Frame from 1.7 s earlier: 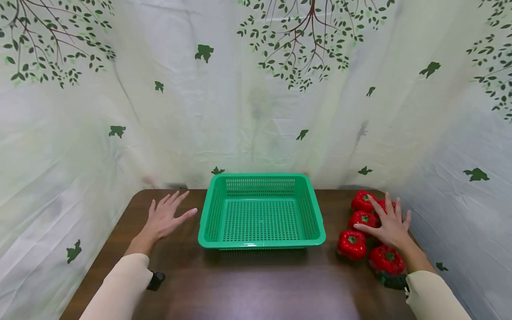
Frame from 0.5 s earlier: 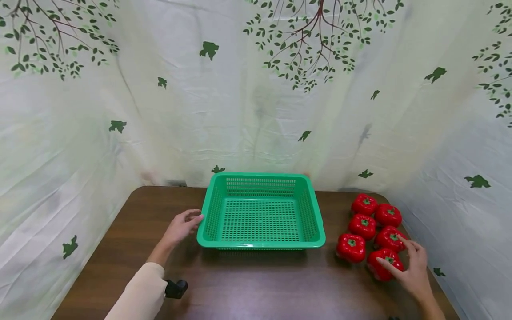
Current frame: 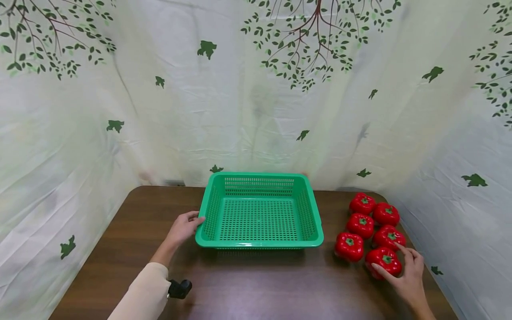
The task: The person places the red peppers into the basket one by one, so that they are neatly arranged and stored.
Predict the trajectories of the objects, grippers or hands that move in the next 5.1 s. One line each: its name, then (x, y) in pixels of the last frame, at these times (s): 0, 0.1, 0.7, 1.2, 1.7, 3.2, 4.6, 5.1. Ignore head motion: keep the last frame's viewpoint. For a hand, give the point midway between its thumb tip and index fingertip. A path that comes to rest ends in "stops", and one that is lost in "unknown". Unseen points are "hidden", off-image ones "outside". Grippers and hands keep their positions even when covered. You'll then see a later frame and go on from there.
red bell pepper: (383, 263) (383, 263) (384, 263) (384, 262) (384, 262) (381, 233) (332, 202) (316, 194)
right hand: (377, 254) (377, 254) (375, 257) (375, 258) (377, 258) (374, 231) (328, 199) (314, 192)

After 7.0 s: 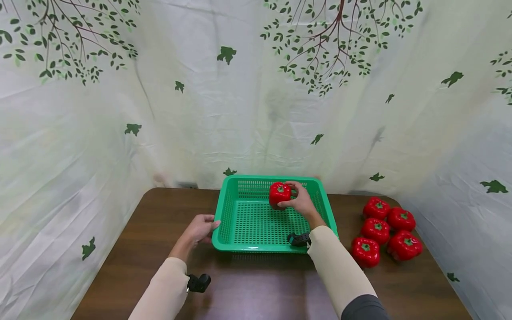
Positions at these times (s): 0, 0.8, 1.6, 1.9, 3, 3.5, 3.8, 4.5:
red bell pepper: (279, 196) (262, 193) (247, 196) (243, 197) stops
right hand: (275, 192) (256, 192) (241, 195) (238, 196) (244, 195) (254, 196) (261, 198) (295, 207)

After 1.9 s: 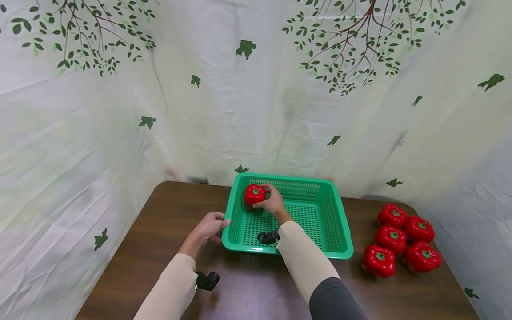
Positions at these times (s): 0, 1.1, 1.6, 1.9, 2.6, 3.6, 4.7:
right hand: (250, 195) (256, 194) (267, 196) (274, 198) (309, 210) (367, 235) (378, 250)

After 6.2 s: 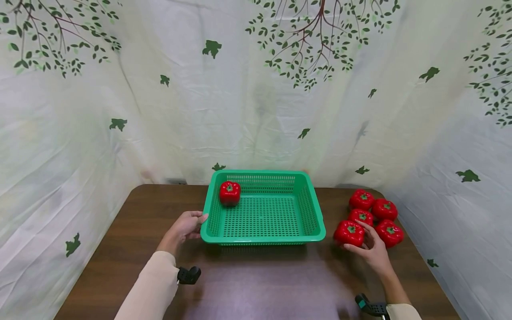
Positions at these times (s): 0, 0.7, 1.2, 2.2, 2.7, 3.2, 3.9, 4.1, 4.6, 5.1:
red bell pepper: (350, 234) (343, 217) (341, 206) (322, 195) (308, 192) (294, 193) (275, 190) (273, 190) (262, 190) (257, 193)
right hand: (345, 230) (340, 214) (338, 202) (320, 190) (305, 188) (290, 187) (272, 185) (268, 186) (257, 187) (252, 189)

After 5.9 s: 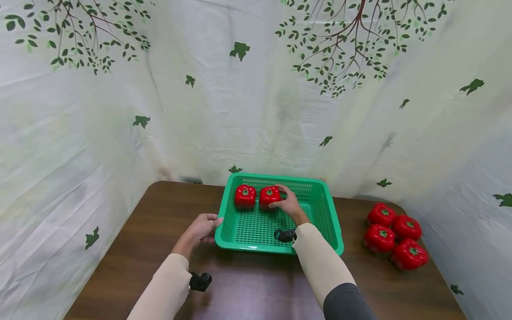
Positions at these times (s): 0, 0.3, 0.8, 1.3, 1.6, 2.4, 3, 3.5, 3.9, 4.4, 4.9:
right hand: (264, 194) (263, 194) (263, 194) (266, 196) (273, 198) (303, 207) (337, 214) (366, 220) (388, 222) (413, 232) (411, 239)

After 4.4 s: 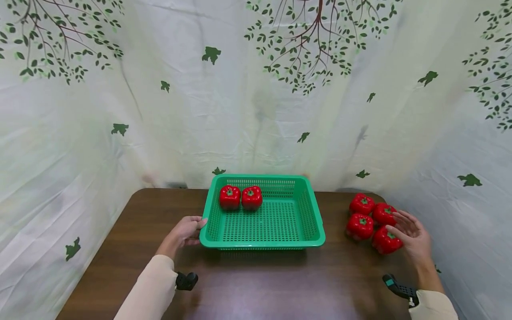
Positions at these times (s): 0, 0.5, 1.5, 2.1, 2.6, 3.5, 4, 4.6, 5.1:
red bell pepper: (387, 240) (387, 240) (388, 239) (392, 237) (394, 230) (378, 216) (362, 208) (344, 203) (334, 196)
right hand: (386, 217) (385, 225) (382, 235) (385, 232) (386, 223) (374, 210) (357, 204) (341, 198) (331, 191)

